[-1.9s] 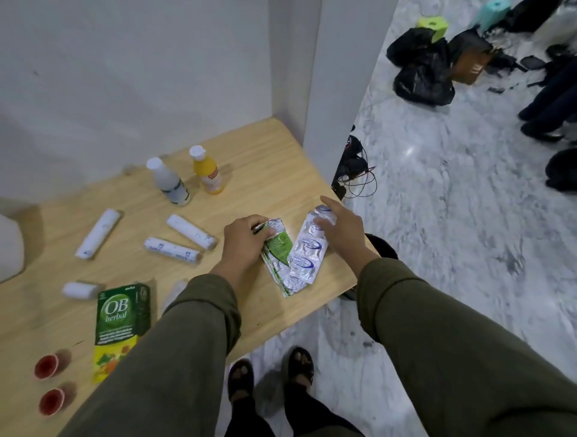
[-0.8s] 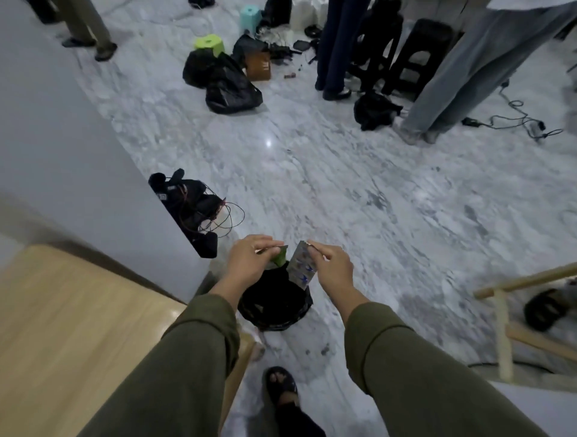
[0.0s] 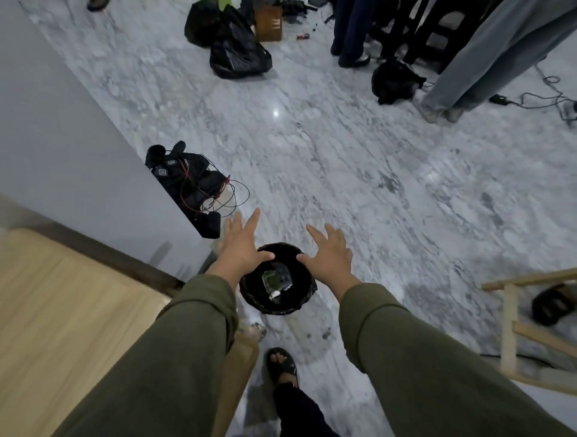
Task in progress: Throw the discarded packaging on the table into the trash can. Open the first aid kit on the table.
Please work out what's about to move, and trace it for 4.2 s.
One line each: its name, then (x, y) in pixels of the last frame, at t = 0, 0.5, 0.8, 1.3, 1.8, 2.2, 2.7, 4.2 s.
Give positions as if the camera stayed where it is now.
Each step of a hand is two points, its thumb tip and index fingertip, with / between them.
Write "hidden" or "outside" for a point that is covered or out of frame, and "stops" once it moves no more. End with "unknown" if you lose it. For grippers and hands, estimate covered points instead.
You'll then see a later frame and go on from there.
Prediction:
left hand: (272, 252)/(255, 206) (197, 320)/(167, 231) outside unknown
right hand: (299, 252)/(309, 223) (253, 309)/(274, 247) (73, 410)/(81, 305) unknown

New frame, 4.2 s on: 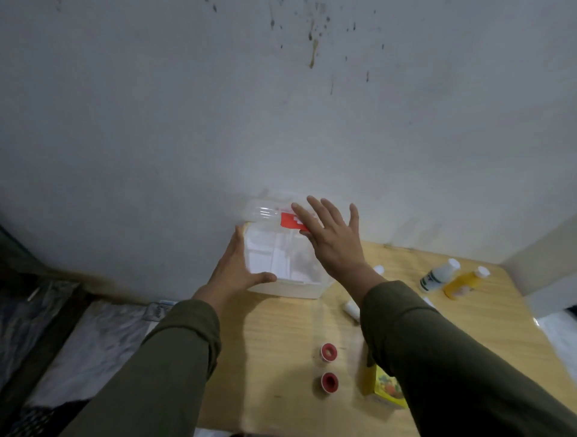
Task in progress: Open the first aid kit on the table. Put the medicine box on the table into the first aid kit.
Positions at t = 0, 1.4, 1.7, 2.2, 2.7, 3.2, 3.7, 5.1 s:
green and yellow OB Herbal box: (388, 381) (388, 381) (388, 381) (388, 381) (388, 366) (411, 288) (335, 243) (294, 257)
left hand: (279, 275)/(250, 222) (284, 261)/(256, 214) (326, 278)/(302, 234) (328, 300)/(305, 258) (324, 301)/(303, 257) (318, 282)/(295, 244) (283, 272)/(265, 222) (281, 278)/(267, 226)
right hand: (306, 229)/(298, 204) (327, 199)/(338, 162) (368, 247)/(384, 213) (406, 361)/(384, 312) (407, 377)/(382, 330) (411, 301)/(416, 261) (332, 257)/(346, 213) (299, 254)/(304, 224)

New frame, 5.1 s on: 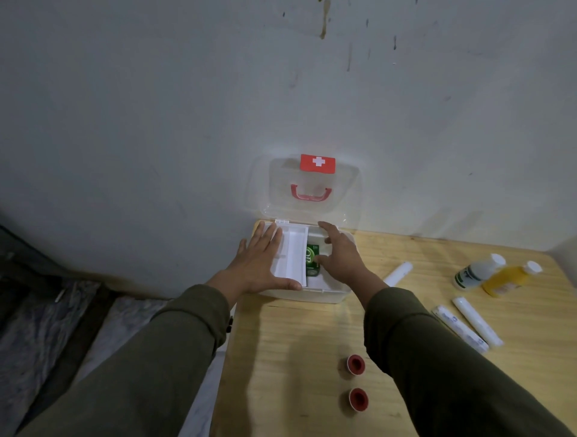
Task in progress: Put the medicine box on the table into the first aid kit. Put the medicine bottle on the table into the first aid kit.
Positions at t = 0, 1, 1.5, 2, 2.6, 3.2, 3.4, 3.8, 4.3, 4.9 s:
translucent plastic case with round label: hidden hidden (477, 390) (476, 383) (389, 277) (340, 267) (344, 270) (323, 278) (325, 275) (315, 278)
left hand: (298, 286)/(280, 226) (353, 296)/(340, 254) (362, 306)/(347, 266) (361, 306)/(346, 264) (319, 284)/(299, 237) (296, 298)/(279, 239) (296, 294)/(278, 239) stops
right hand: (317, 256)/(320, 222) (395, 268)/(403, 240) (456, 398)/(485, 354) (457, 398)/(490, 350) (384, 297)/(396, 257) (332, 285)/(344, 232) (333, 287)/(340, 238) (318, 298)/(308, 249) (310, 280)/(315, 253) (299, 284)/(303, 251)

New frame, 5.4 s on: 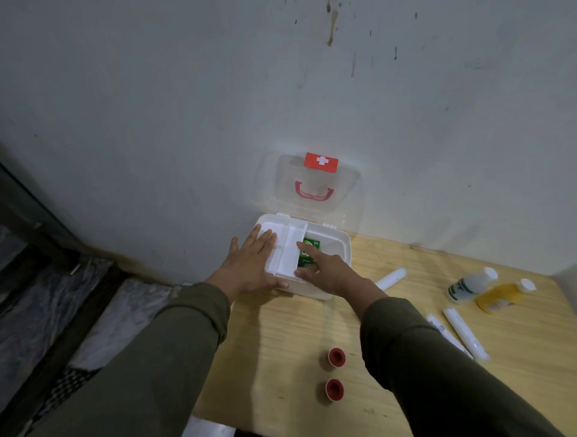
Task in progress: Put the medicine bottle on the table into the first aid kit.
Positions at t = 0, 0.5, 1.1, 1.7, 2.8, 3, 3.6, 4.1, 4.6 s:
white medicine bottle: (472, 286) (472, 286) (472, 286) (472, 286) (454, 257) (427, 239) (333, 223) (332, 237) (330, 242)
yellow medicine bottle: (504, 296) (504, 296) (504, 296) (504, 296) (486, 272) (455, 253) (349, 236) (339, 251) (333, 261)
left hand: (288, 282)/(275, 231) (291, 280)/(276, 228) (397, 280)/(402, 232) (488, 300)/(503, 270) (463, 245)/(467, 238) (436, 226)/(440, 217) (339, 212)/(342, 203) (340, 229)/(343, 221) (333, 237)/(337, 230)
right hand: (296, 270)/(300, 242) (308, 258)/(316, 229) (433, 266)/(453, 232) (528, 305)/(542, 281) (501, 262)/(509, 253) (470, 241)/(480, 232) (357, 219)/(365, 211) (344, 236)/(351, 227) (336, 253)/(346, 237)

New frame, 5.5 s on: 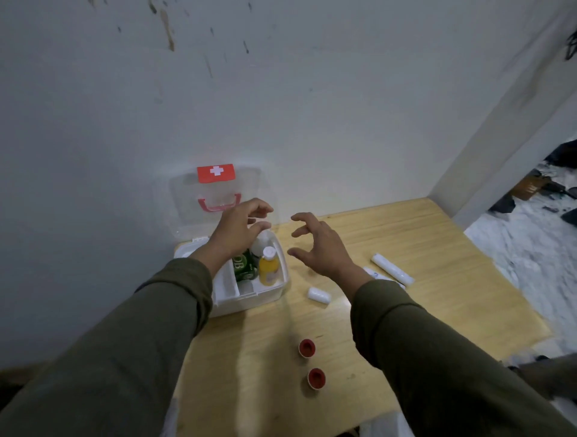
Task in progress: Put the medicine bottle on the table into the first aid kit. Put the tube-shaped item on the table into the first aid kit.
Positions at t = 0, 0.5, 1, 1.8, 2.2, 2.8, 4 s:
white tube-shaped roll with blue print: (377, 276) (377, 276) (381, 279) (367, 249) (316, 234) (251, 261) (260, 278)
white tube-shaped roll: (392, 269) (392, 269) (394, 268) (390, 242) (355, 225) (274, 259) (278, 276)
left hand: (268, 223)/(272, 211) (358, 233)/(348, 219) (384, 267)/(360, 265) (369, 242)/(364, 229) (321, 228)/(317, 211) (254, 255)/(251, 238) (255, 279)/(262, 273)
right hand: (290, 250)/(293, 218) (382, 249)/(379, 227) (385, 267)/(372, 251) (384, 237)/(382, 224) (352, 218)/(353, 204) (274, 253)/(276, 238) (278, 276)/(279, 265)

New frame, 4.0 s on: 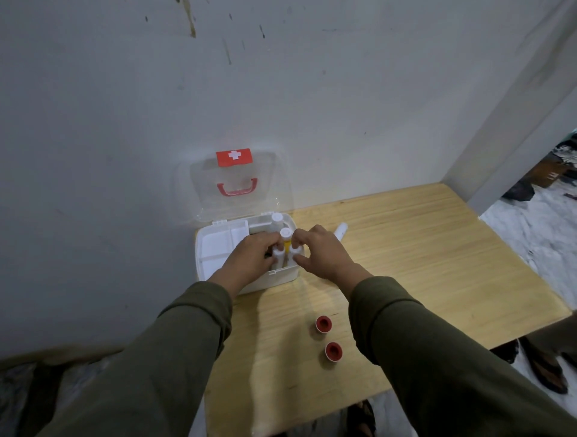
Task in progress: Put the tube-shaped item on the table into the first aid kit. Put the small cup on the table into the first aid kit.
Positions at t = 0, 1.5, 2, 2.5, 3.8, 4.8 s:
small red and white cup: (334, 351) (334, 351) (334, 351) (329, 351) (204, 237) hidden
small red and white cup: (324, 324) (324, 324) (324, 324) (324, 322) (222, 239) (224, 244)
left hand: (274, 258)/(280, 252) (292, 287)/(277, 267) (354, 364)/(322, 340) (343, 358)/(321, 342) (209, 244)/(207, 224) (225, 216)/(221, 205)
right hand: (295, 255)/(296, 246) (331, 298)/(326, 276) (339, 333)/(323, 311) (326, 333)/(318, 316) (219, 250)/(222, 233) (261, 220)/(261, 203)

